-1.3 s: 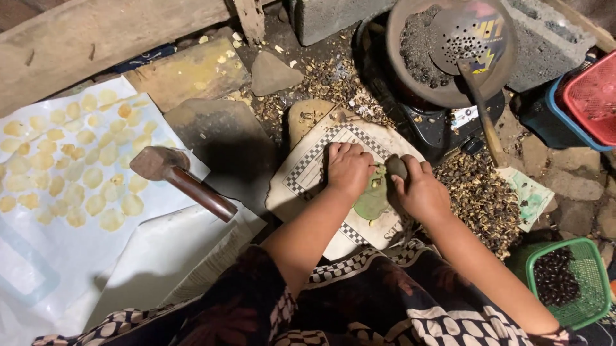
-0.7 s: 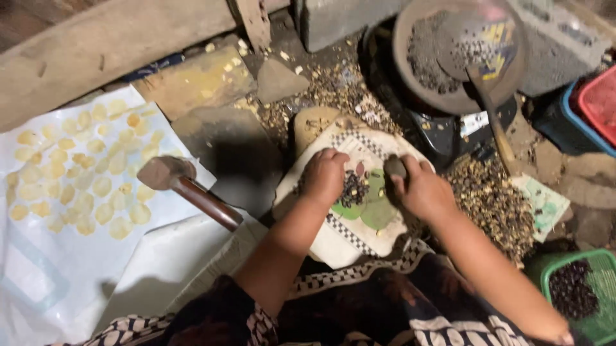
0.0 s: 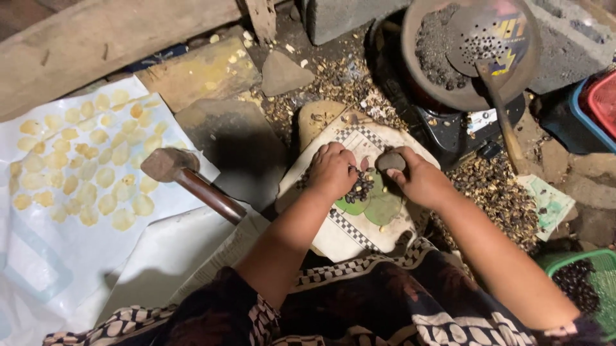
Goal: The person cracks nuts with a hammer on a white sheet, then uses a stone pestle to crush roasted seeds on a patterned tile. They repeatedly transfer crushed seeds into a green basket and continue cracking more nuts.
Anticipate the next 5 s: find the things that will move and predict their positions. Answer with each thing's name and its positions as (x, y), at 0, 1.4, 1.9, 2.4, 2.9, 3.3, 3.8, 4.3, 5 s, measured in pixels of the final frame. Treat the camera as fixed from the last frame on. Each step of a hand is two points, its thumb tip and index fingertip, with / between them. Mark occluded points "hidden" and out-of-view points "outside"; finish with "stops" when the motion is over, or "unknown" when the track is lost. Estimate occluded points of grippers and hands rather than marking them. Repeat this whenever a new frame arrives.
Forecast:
round grey stone: (390, 161) (399, 165) (387, 157) (389, 161) (373, 149) (359, 163) (361, 143) (338, 159) (347, 163)
left hand: (354, 170)/(351, 166) (355, 166)/(348, 148) (348, 163)/(351, 154) (348, 161)/(345, 157) (342, 167)/(341, 155) (342, 167)/(339, 163) (334, 168)/(339, 157) (326, 166)/(326, 155) (328, 164)/(329, 148)
right hand: (393, 175)/(396, 154) (399, 178)/(405, 158) (390, 173)/(389, 150) (391, 179)/(395, 155) (374, 164)/(380, 141) (366, 176)/(363, 154) (364, 158)/(368, 135) (345, 169)/(343, 151) (352, 175)/(348, 153)

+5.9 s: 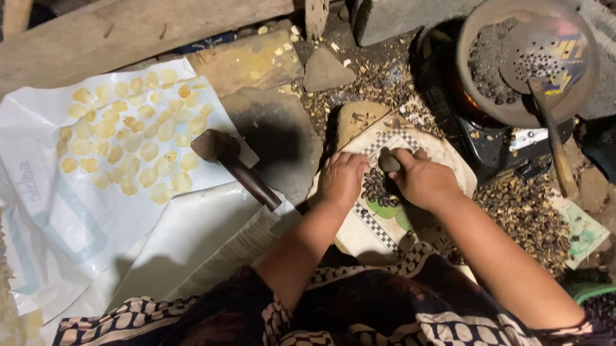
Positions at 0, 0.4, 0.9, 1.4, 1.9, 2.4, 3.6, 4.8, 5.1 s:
round grey stone: (390, 161) (367, 163) (388, 162) (457, 167) (447, 172) (439, 175) (456, 179) (519, 231) (519, 231)
left hand: (366, 168)/(367, 160) (357, 169)/(357, 158) (361, 171)/(365, 159) (379, 168)/(373, 167) (400, 163)/(399, 161) (404, 175)/(403, 169) (393, 163)/(403, 158) (396, 161)/(382, 167) (404, 169)/(392, 180)
right hand: (395, 177)/(394, 155) (375, 174)/(375, 152) (388, 178)/(394, 157) (448, 178)/(458, 157) (437, 186)/(445, 164) (435, 186)/(436, 161) (447, 189)/(455, 172) (420, 195)/(419, 190) (430, 203)/(431, 194)

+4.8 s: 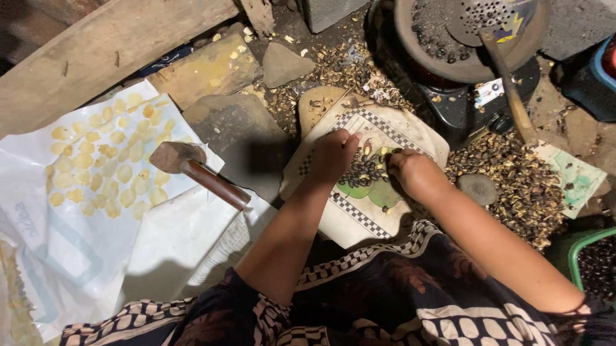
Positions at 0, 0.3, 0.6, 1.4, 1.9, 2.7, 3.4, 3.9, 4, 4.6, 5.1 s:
slotted metal skimmer with wooden handle: (487, 37) (487, 37) (487, 37) (487, 37) (487, 37) (487, 37) (487, 37) (487, 37) (487, 37) (494, 46) (501, 63)
handful of pale yellow kernels: hidden (365, 151) (364, 153) hidden hidden (334, 163) (353, 168) (344, 155) (343, 154) (353, 171) (352, 158)
left hand: (357, 142)/(345, 150) (364, 148)/(357, 161) (363, 153)/(367, 148) (364, 152)/(370, 145) (341, 148)/(346, 146) (342, 148)/(346, 152) (362, 153)/(367, 152) (340, 132)/(345, 136) (341, 134)/(348, 138) (362, 143)/(367, 149) (360, 144)/(360, 143)
right hand: (393, 170)/(392, 166) (403, 177)/(404, 168) (388, 182)/(388, 174) (399, 164)/(398, 160) (392, 159)/(391, 153) (360, 163)/(361, 155) (383, 159)/(382, 165) (373, 178)/(375, 175) (373, 179)/(374, 173) (524, 103)/(527, 121) (556, 118)/(547, 127)

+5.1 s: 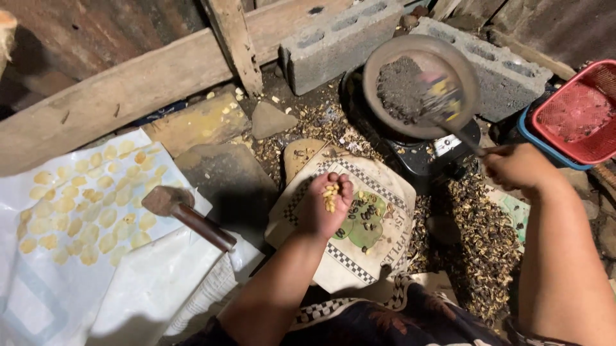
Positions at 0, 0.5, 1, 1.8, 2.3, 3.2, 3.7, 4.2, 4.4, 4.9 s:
hammer with brown handle: (185, 213) (185, 213) (185, 213) (185, 213) (185, 213) (185, 213) (172, 176) (169, 185) (189, 195) (177, 189)
slotted metal skimmer with wooden handle: (441, 119) (454, 83) (450, 73) (399, 125) hidden hidden hidden hidden hidden hidden
handful of pale yellow kernels: (330, 196) (350, 206) (361, 214) (101, 182) (126, 231) (143, 230) (143, 233) (140, 235) (139, 236) (136, 239)
left hand: (336, 183)/(336, 183) (350, 188)/(357, 190) (365, 199)/(371, 197) (90, 162)/(109, 160) (132, 233)/(127, 229) (147, 231)/(141, 230) (147, 232)/(140, 232) (170, 212)/(163, 213) (145, 232)/(132, 226) (141, 233)/(133, 233)
right hand: (488, 160)/(483, 167) (469, 156)/(476, 141) (479, 151)/(484, 136) (309, 155)/(302, 138) (157, 283)/(151, 258) (230, 260)/(237, 256) (167, 197)/(189, 184) (169, 209)/(172, 204) (188, 213)/(208, 195) (178, 205)/(199, 192)

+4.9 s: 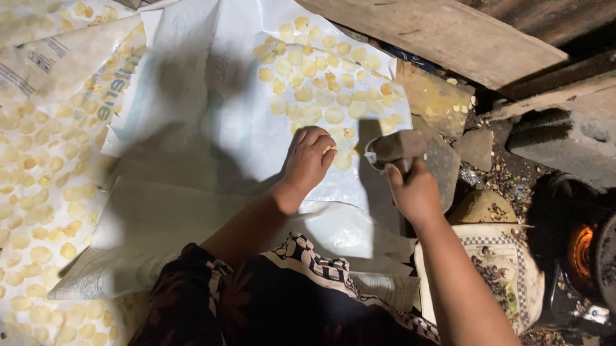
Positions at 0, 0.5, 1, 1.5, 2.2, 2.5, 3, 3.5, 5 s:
hammer with brown handle: (398, 152) (445, 154) (407, 141) (433, 168) (357, 168) (367, 146) (336, 163) (344, 146) (386, 87)
white plastic sheet with flattened yellow chips: (258, 96) (258, 96) (258, 96) (263, 99) (231, 109) stops
left hand: (336, 149)/(334, 144) (357, 151)/(355, 150) (334, 156)/(333, 156) (334, 172)/(335, 160) (304, 155)/(302, 152) (317, 166)/(312, 163) (300, 155)/(296, 156) (296, 160)/(292, 154) (307, 139)/(300, 114)
right hand: (391, 165)/(404, 170) (414, 168)/(421, 173) (388, 165)/(407, 173) (403, 185)/(413, 195) (349, 176)/(371, 178) (357, 168)/(366, 178) (337, 188)/(354, 179) (340, 170)/(359, 162) (361, 119)/(360, 124)

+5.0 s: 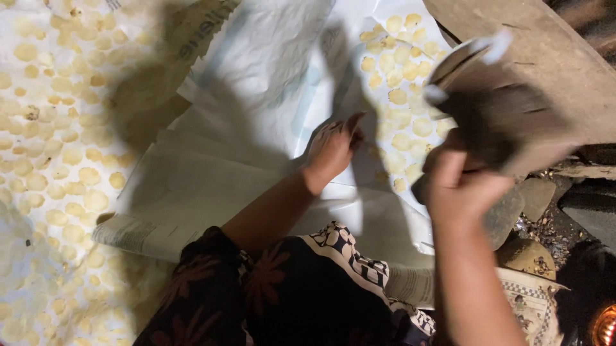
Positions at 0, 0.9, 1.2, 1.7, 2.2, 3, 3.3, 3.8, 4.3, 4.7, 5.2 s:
hammer with brown handle: (491, 120) (403, 126) (391, 143) (423, 102) (401, 123) (363, 125) (356, 141) (402, 155) (384, 146) (415, 177) (459, 194)
white plastic sheet with flattened yellow chips: (337, 77) (337, 77) (337, 77) (337, 77) (337, 77) (337, 77) (337, 77) (337, 77) (337, 77) (363, 98) (363, 90)
left hand: (356, 141)/(361, 115) (342, 136)/(337, 119) (345, 143)/(347, 134) (341, 122)/(343, 90) (333, 135)/(334, 129) (322, 155)/(326, 147) (324, 156)/(326, 149) (330, 157)/(332, 145) (321, 141)/(331, 138) (330, 145)/(328, 114) (329, 125)/(324, 100)
right hand: (446, 142)/(440, 147) (388, 145)/(404, 146) (377, 160)/(395, 162) (397, 123)/(401, 128) (389, 139)/(396, 143) (357, 148)/(371, 146) (352, 161)/(369, 159) (381, 178)/(396, 172) (367, 166)/(386, 168) (404, 189)/(409, 196) (443, 204)/(453, 214)

